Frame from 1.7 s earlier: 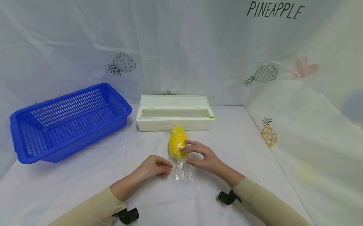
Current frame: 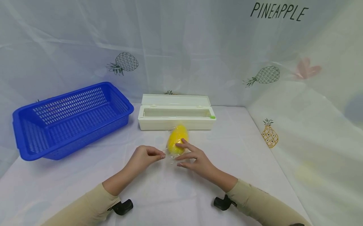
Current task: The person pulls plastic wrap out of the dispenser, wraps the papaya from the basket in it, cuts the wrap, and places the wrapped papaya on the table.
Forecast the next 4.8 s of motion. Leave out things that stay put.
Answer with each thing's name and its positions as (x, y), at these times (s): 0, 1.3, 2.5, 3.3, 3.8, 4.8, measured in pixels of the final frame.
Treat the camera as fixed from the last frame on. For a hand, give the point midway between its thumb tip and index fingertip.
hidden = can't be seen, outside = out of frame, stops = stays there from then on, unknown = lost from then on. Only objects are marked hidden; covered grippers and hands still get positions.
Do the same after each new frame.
clear plastic wrap sheet: (175, 153) (178, 146) (180, 145) stops
left hand: (164, 159) (176, 143) (177, 135) (178, 138) (178, 136) (181, 143)
right hand: (178, 165) (181, 144) (186, 137) (190, 140) (188, 140) (186, 143)

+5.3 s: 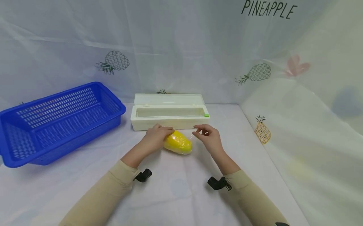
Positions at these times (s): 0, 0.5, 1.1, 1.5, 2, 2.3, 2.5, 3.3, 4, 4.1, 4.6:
left hand: (170, 136) (178, 135) (180, 133) (180, 133) (181, 131) stops
right hand: (194, 132) (185, 140) (186, 159) (186, 164) (181, 161) (181, 158) (179, 160) (177, 166) (187, 163) stops

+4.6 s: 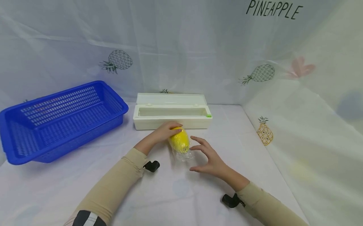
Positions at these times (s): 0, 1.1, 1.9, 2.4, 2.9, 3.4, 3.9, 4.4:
clear plastic wrap sheet: (181, 149) (178, 148) (178, 145) (180, 147) (180, 146) (180, 144) (182, 141) (184, 142)
left hand: (182, 128) (181, 128) (180, 154) (178, 151) (177, 149) (180, 141) (183, 134) (185, 139)
right hand: (189, 163) (187, 154) (190, 152) (186, 155) (185, 148) (187, 141) (191, 136) (193, 136)

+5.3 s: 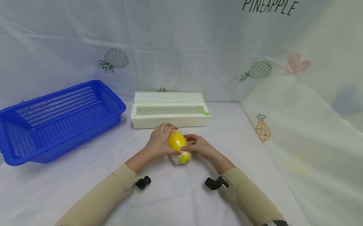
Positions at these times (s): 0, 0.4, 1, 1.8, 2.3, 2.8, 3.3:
yellow papaya: (179, 147) (175, 147) (171, 148) (171, 137) (172, 134) (172, 135) hidden
clear plastic wrap sheet: (179, 151) (174, 152) (172, 153) (171, 140) (172, 135) (172, 136) hidden
left hand: (180, 142) (174, 142) (168, 148) (160, 134) stops
right hand: (182, 144) (176, 150) (173, 150) (179, 137) (179, 132) (179, 133) unknown

